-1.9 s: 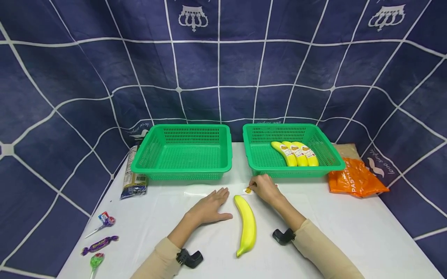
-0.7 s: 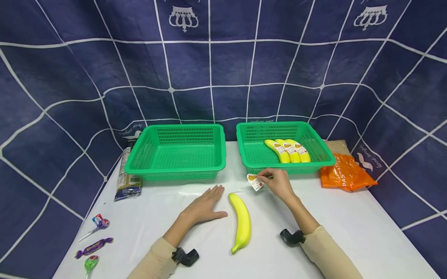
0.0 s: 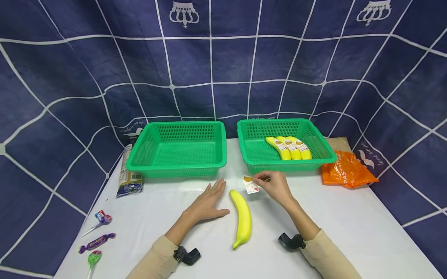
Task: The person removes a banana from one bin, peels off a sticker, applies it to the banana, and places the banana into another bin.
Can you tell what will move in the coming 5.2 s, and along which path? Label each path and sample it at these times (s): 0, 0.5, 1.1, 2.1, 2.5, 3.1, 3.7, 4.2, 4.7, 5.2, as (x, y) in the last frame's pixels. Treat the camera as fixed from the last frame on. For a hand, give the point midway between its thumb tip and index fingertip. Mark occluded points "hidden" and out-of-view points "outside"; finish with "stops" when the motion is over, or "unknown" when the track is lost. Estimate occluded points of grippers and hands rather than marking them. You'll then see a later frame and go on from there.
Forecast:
white sticker with banana picture: (251, 184) (252, 188) (246, 203) (243, 211) stops
left hand: (225, 200) (235, 213) stops
right hand: (252, 181) (253, 185) (247, 199) (245, 209) (245, 210) (245, 209) (244, 211) (244, 208) (244, 213) (246, 215)

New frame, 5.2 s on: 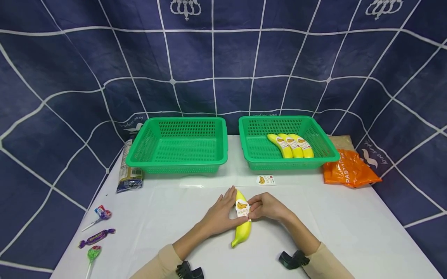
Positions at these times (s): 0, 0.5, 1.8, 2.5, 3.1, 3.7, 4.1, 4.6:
right hand: (246, 213) (244, 207) (242, 206) (242, 206) (241, 207) (242, 205) (238, 211) (238, 213)

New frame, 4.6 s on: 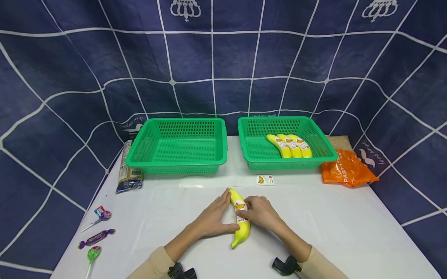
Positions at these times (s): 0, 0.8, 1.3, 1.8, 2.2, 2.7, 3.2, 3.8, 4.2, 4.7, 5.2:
yellow banana: (242, 217) (242, 217) (242, 218) (243, 219) (242, 219) (242, 220) (253, 223) (276, 208) (288, 192) (289, 153) (281, 137)
white sticker with banana picture: (241, 212) (242, 212) (242, 213) (242, 214) (241, 214) (241, 215) (251, 217) (274, 203) (285, 186) (286, 149) (279, 133)
right hand: (237, 212) (238, 217) (238, 217) (239, 218) (236, 218) (238, 220) (246, 220) (269, 205) (279, 186) (283, 148) (275, 132)

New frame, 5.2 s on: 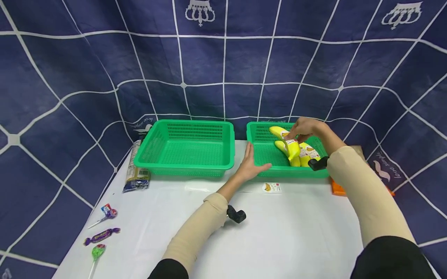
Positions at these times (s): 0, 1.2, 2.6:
yellow banana: (291, 144) (284, 152) (281, 151)
white sticker with banana picture: (289, 139) (283, 150) (280, 150)
right hand: (285, 138) (282, 152) (280, 151)

